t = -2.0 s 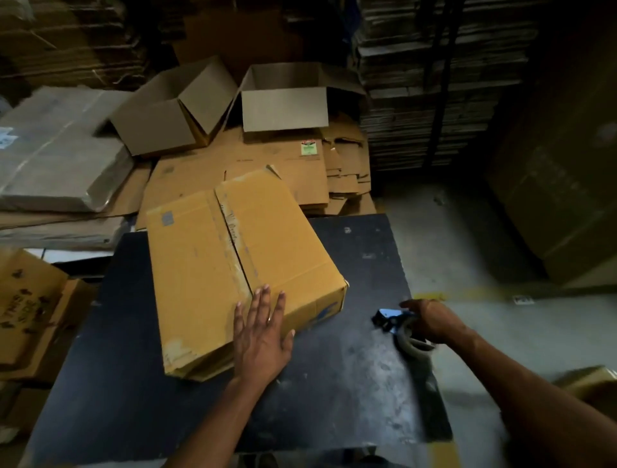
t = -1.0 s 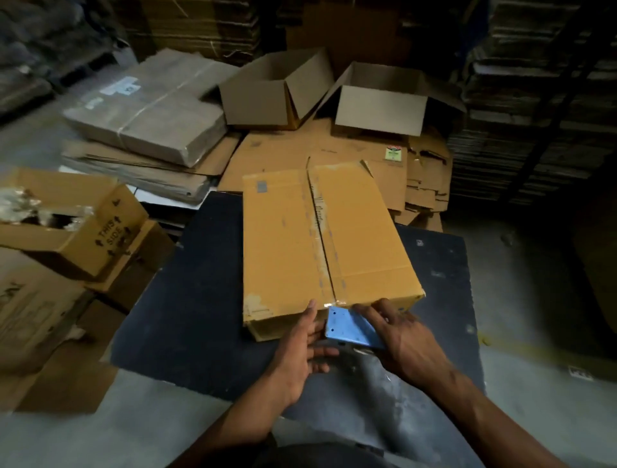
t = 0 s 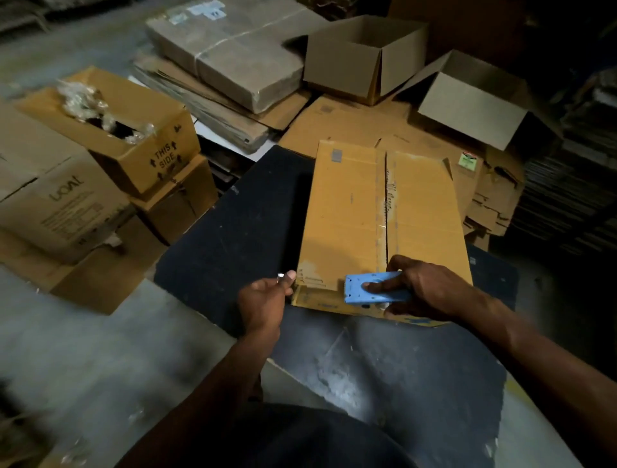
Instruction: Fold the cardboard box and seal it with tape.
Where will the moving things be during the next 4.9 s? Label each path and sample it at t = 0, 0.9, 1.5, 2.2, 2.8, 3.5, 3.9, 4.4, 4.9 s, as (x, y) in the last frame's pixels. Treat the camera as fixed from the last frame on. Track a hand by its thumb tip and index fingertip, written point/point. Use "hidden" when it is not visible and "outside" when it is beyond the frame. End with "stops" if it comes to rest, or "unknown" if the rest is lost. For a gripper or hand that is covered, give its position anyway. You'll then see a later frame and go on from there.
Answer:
blue tape dispenser with tape roll: (376, 290) (364, 290) (362, 292) (363, 294) (453, 309) (459, 313) (505, 319) (505, 319) (544, 328)
left hand: (292, 272)/(288, 287) (288, 274)/(287, 288) (291, 275)/(289, 296) (312, 290)/(327, 274) (308, 289)/(328, 275) (413, 329)/(412, 288) (408, 338)/(397, 296) (468, 346)/(464, 301) (459, 352)/(462, 305)
right hand: (388, 311)/(362, 281) (370, 309)/(346, 279) (370, 315)/(346, 282) (382, 301)/(352, 283) (471, 317)/(438, 299) (488, 331)/(448, 306) (536, 330)/(490, 312) (544, 331)/(495, 309) (576, 336)/(531, 313)

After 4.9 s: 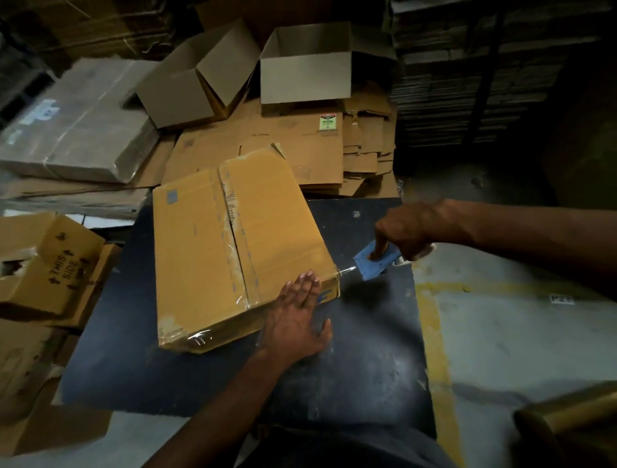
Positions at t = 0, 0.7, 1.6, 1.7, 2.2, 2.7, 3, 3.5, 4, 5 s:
closed yellow-brown cardboard box: (239, 249) (260, 240) (283, 238) (281, 237) (259, 244) (248, 242) (258, 235) (263, 238) (265, 245) (256, 245)
blue tape dispenser with tape roll: (383, 259) (386, 288) (385, 303) (385, 302) (370, 293) (394, 295) stops
left hand: (330, 320)/(315, 275) (342, 291)/(336, 267) (349, 290)/(341, 276) (352, 292)/(340, 277) (345, 260)/(349, 266) (342, 262)/(351, 264) (342, 263)/(349, 268) (343, 263)/(332, 273) (344, 262)/(333, 271) (344, 257)/(333, 269)
right hand: (405, 253)/(370, 250) (381, 287)/(381, 273) (396, 291)/(375, 293) (394, 291)/(375, 293) (383, 285)/(371, 263) (310, 309)/(339, 283) (322, 299)/(362, 287) (311, 305)/(341, 280) (343, 296)/(347, 285) (330, 276)/(338, 267)

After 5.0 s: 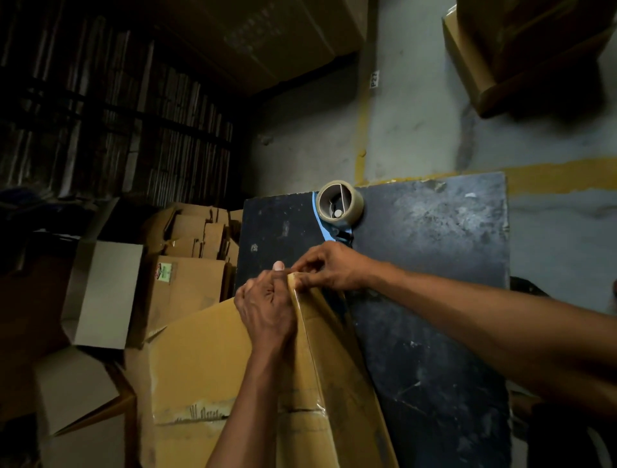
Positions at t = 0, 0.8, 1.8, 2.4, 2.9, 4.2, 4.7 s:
closed yellow-brown cardboard box: (246, 386) (281, 402) (284, 420) (282, 417) (250, 422) (228, 433) (232, 436)
left hand: (272, 263)/(292, 280) (274, 266)/(292, 280) (274, 266)/(289, 273) (273, 266)/(290, 274) (277, 369)/(274, 342) outside outside
right hand: (294, 284)/(291, 274) (311, 316)/(301, 269) (303, 345)/(310, 260) (323, 387)/(323, 290) (298, 381)/(298, 287) outside/(300, 378) (329, 464)/(313, 374)

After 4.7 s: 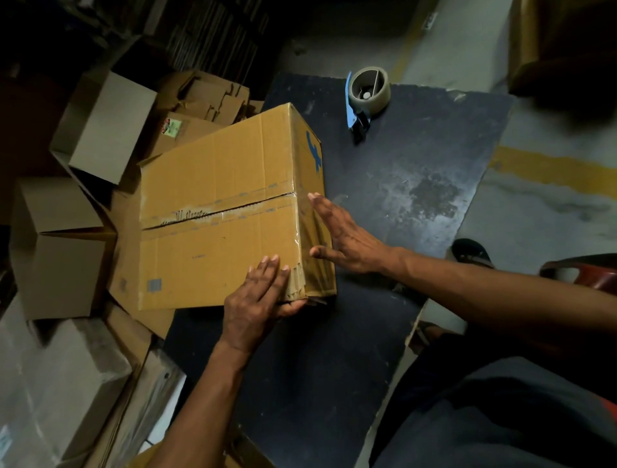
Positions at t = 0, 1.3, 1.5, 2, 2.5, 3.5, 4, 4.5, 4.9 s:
closed yellow-brown cardboard box: (239, 212) (238, 211) (238, 210) (240, 211) (240, 211) (238, 211) (228, 215) (226, 223) (207, 233)
left hand: (300, 294)/(282, 264) (310, 295)/(278, 261) (314, 296)/(278, 260) (307, 299)/(276, 260) (315, 294)/(277, 259) (317, 298)/(281, 255) (312, 285)/(283, 259) (301, 282)/(281, 263) (248, 285)/(228, 279)
right hand: (308, 249)/(312, 194) (300, 285)/(297, 195) (316, 284)/(300, 199) (333, 279)/(317, 201) (325, 299)/(309, 210) (309, 287)/(317, 213) (300, 282)/(312, 213) (299, 269)/(316, 198) (251, 211)/(253, 172)

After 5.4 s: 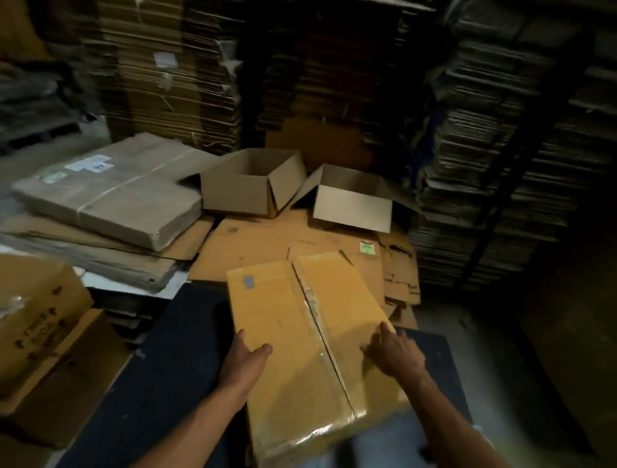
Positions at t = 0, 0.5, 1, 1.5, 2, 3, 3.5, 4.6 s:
closed yellow-brown cardboard box: (316, 352) (240, 391) (223, 389) (245, 354) (243, 359) (316, 352) (310, 359) (316, 352)
blue tape dispenser with tape roll: (470, 451) (470, 451) (470, 451) (470, 451) (470, 451) (470, 451) (460, 452) outside
left hand: (268, 347)/(252, 329) (227, 340)/(203, 315) (328, 444)/(303, 391) (235, 431)/(261, 390) (263, 435)/(212, 391) (347, 423)/(339, 370) (438, 445)/(412, 393) (363, 444)/outside
right hand: (361, 343)/(380, 328) (290, 442)/(308, 424) (338, 321)/(343, 335) (308, 453)/(326, 462) (331, 333)/(341, 321) (434, 417)/(447, 409) (477, 445)/(448, 421) outside/(396, 457)

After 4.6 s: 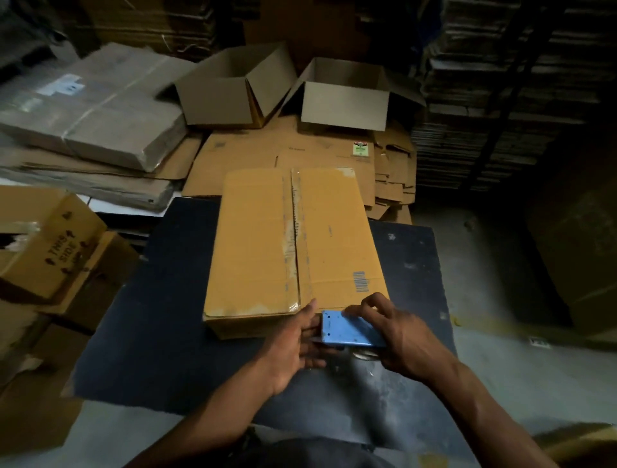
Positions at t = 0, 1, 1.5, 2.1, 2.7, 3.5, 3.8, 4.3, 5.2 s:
closed yellow-brown cardboard box: (294, 249) (294, 249) (294, 249) (294, 249) (294, 249) (283, 242) (287, 241) stops
blue tape dispenser with tape roll: (354, 333) (278, 312) (228, 315) (206, 319) (201, 323) (200, 326) (203, 326) (222, 323) (318, 312)
left hand: (315, 300)/(334, 323) (207, 303)/(209, 307) (173, 313)/(176, 316) (203, 321)/(204, 324) (204, 318)/(206, 329) (226, 351)/(195, 309) (236, 340)/(205, 298) (235, 338)/(220, 305) (232, 332)/(219, 304)
right hand: (368, 352)/(347, 310) (303, 317)/(277, 289) (264, 321)/(238, 292) (256, 317)/(231, 296) (254, 319)/(231, 296) (252, 320)/(232, 298) (258, 322)/(233, 298) (278, 317)/(241, 298) (356, 315)/(318, 294)

